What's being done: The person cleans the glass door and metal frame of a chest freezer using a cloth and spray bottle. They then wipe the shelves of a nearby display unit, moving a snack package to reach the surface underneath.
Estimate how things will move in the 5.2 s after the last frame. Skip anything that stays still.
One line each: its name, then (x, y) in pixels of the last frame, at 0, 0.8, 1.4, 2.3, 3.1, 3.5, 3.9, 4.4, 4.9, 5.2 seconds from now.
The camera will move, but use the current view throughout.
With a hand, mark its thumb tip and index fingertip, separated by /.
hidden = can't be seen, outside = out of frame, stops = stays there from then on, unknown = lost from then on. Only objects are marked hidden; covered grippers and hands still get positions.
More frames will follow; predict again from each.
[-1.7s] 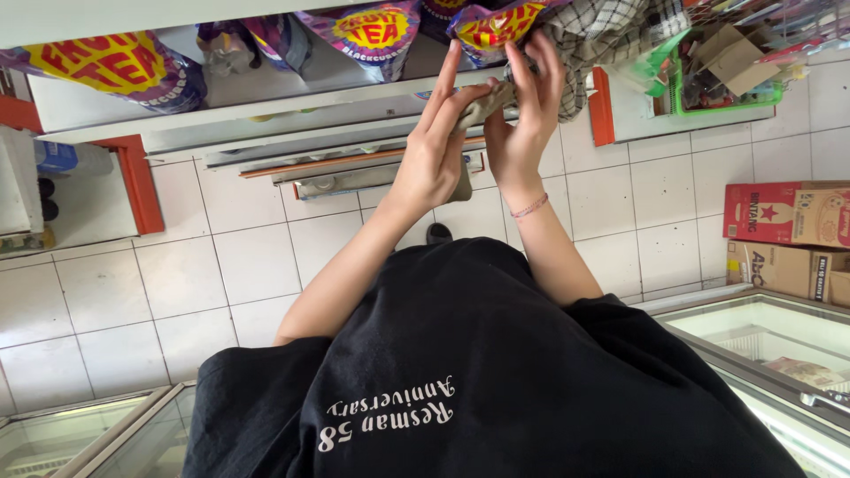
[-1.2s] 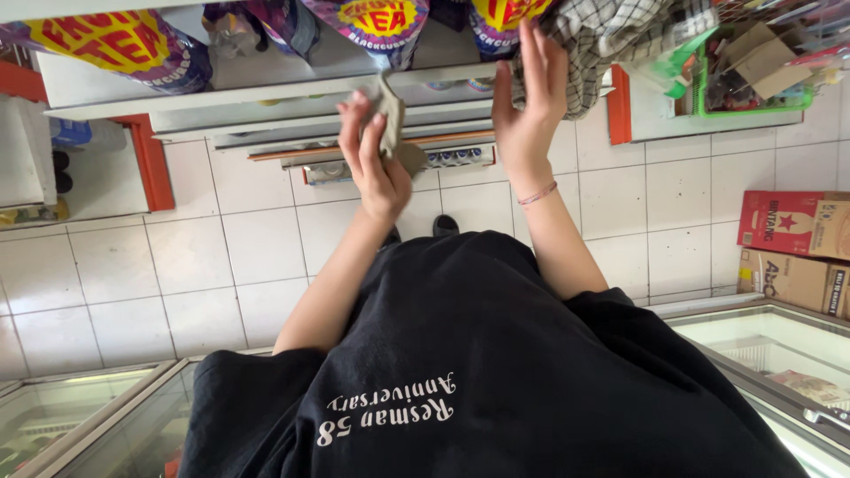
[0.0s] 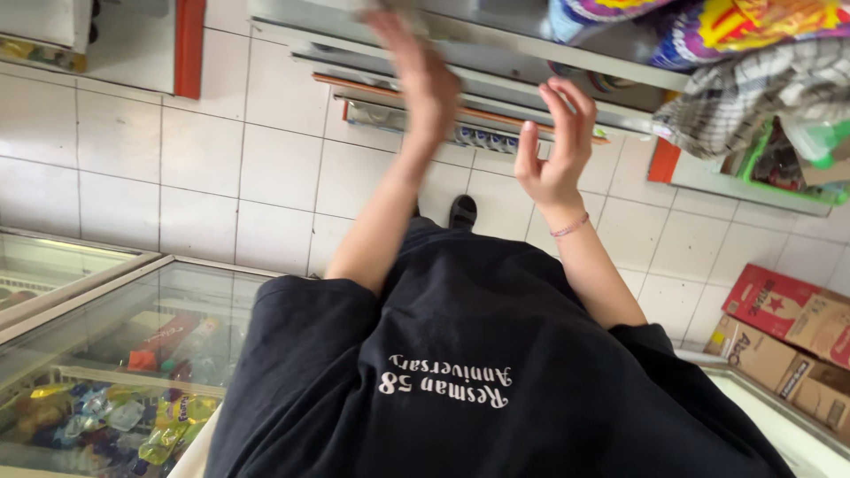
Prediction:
olive green cloth: (398, 19) (335, 33) (336, 25) (533, 52) (630, 69) (659, 89) (687, 99) (713, 114) (705, 80) (644, 69)
checkered cloth: (744, 96) (744, 96) (744, 96) (744, 96) (750, 76) (766, 64) (789, 60) (800, 66) (827, 102) (827, 102)
left hand: (431, 55)/(404, 15) outside (323, 7)/outside (533, 86)/(573, 64) (616, 100)/(672, 82) (659, 116)/(714, 103) (696, 136)/(750, 120) (688, 126)/(730, 117) (690, 121)/(731, 101) (621, 95)/(664, 82)
right hand: (532, 119)/(542, 88) (436, 116)/(431, 83) (427, 121)/(424, 88) (561, 154)/(582, 124) (800, 114)/(837, 96) (794, 130)/outside (818, 129)/outside (816, 130)/outside (799, 145)/(843, 128) (766, 161)/(808, 146)

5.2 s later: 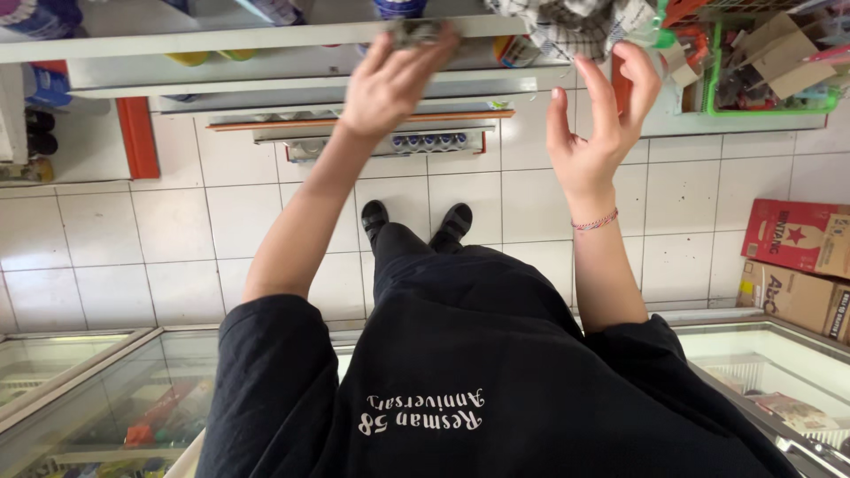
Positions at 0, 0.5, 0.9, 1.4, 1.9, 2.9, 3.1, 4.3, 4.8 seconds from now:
olive green cloth: (416, 33) (460, 141) (576, 157) (599, 134) (544, 11) (545, 25) (558, 2) stops
checkered cloth: (578, 24) (578, 24) (578, 24) (538, 41) (406, 168) outside outside outside outside
left hand: (420, 66)/(444, 39) (445, 146)/(448, 86) (533, 69)/outside (502, 83)/(485, 44) (386, 166)/(346, 158) outside outside outside outside
right hand: (560, 89)/(577, 61) (448, 156)/(478, 86) (574, 157)/(590, 124) (609, 154)/(629, 99) (540, 69)/(603, 10) (539, 33)/outside (609, 22)/outside outside (373, 40)/outside

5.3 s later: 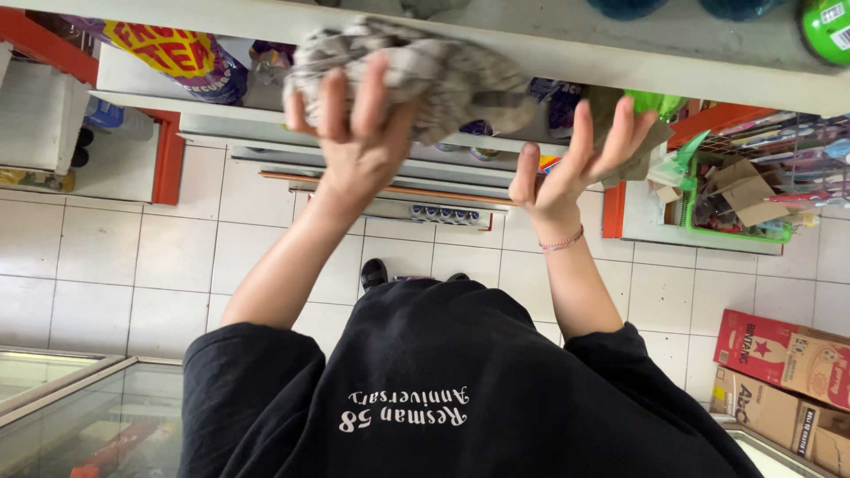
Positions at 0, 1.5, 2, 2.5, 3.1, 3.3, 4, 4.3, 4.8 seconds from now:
checkered cloth: (405, 80) (160, 62) outside hidden hidden hidden hidden hidden hidden
left hand: (407, 99)/(419, 85) (158, 97)/(110, 36) outside unknown
right hand: (532, 143)/(580, 105) (305, 120)/(324, 54) (271, 118)/(257, 37) unknown

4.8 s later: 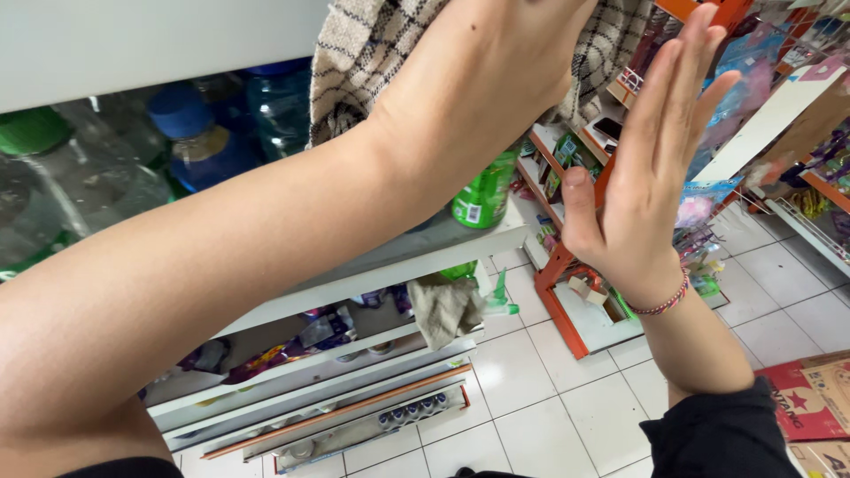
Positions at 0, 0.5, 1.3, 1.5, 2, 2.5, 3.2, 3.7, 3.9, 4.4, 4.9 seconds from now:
checkered cloth: (458, 60) (505, 151) (210, 420) (214, 400) (121, 438) (302, 387) (411, 354) (445, 347) (447, 359) (504, 435) outside
left hand: (489, 39)/outside (516, 269)/(557, 222) (232, 437)/(231, 419) (225, 411)/(223, 393) (156, 422)/(92, 442) (306, 390)/(308, 372) (417, 352)/(420, 333) (455, 349)/(465, 330) (451, 379)/(459, 349) (496, 443)/(489, 413) outside
right hand: (569, 156)/(675, 47) (521, 255)/(574, 181) (268, 450)/(248, 425) (238, 463)/(214, 438) (273, 448)/(252, 419) (384, 404)/(387, 370) (468, 343)/(461, 325) unknown

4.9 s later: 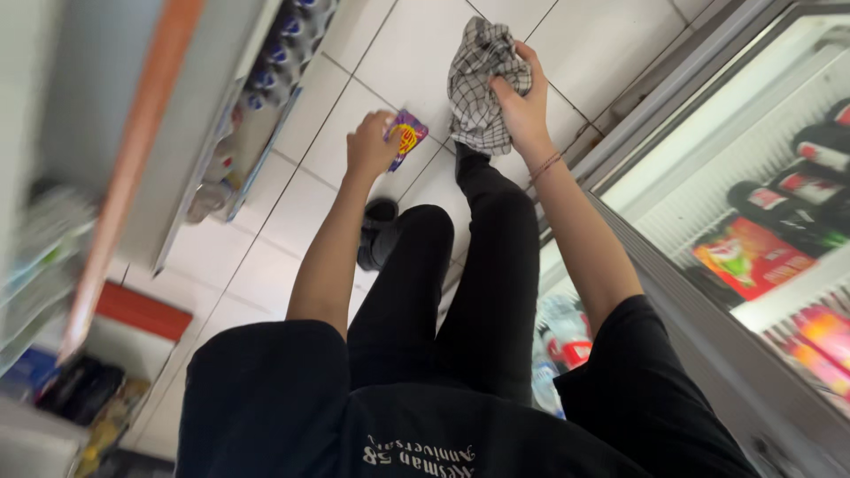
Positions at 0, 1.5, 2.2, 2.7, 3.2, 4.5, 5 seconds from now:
checkered cloth: (486, 86) (497, 47) hidden hidden hidden hidden hidden
purple Fruit Tea pouch: (404, 137) (425, 59) outside outside hidden hidden hidden
left hand: (401, 131)/(395, 118) (392, 94)/(391, 94) unknown
right hand: (492, 79)/(505, 43) (515, 64)/(496, 52) unknown

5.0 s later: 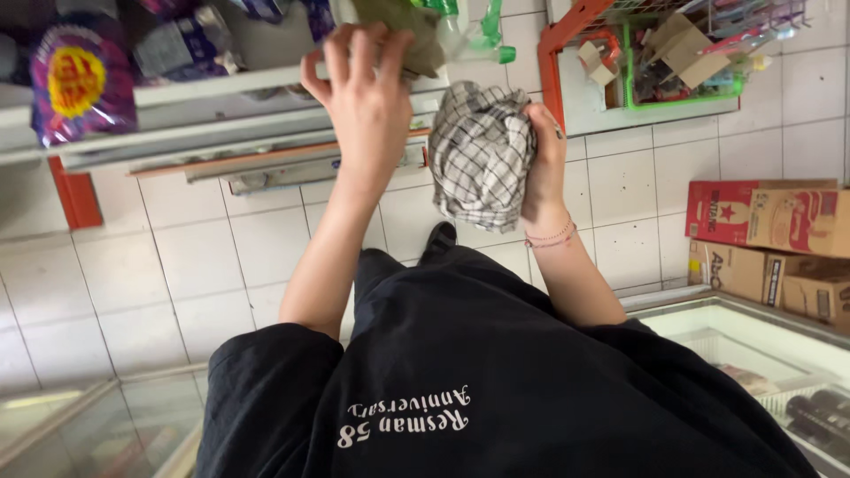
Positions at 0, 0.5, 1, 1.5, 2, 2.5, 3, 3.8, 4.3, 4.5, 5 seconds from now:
olive green cloth: (402, 33) (544, 142) (555, 146) (629, 80) (747, 23) outside outside outside outside outside outside
checkered cloth: (481, 153) (482, 141) (508, 148) (586, 103) (683, 72) outside outside outside outside outside outside
green spray bottle: (449, 20) (449, 20) (455, 7) outside outside outside outside outside hidden hidden outside
left hand: (387, 71)/(400, 25) (517, 218)/(546, 191) (474, 72)/(493, 37) (629, 81)/(658, 63) outside outside outside unknown
right hand: (536, 111)/(521, 124) (544, 160)/(543, 108) (561, 149)/(566, 115) (632, 93)/(633, 58) (750, 12)/outside outside outside outside outside outside outside

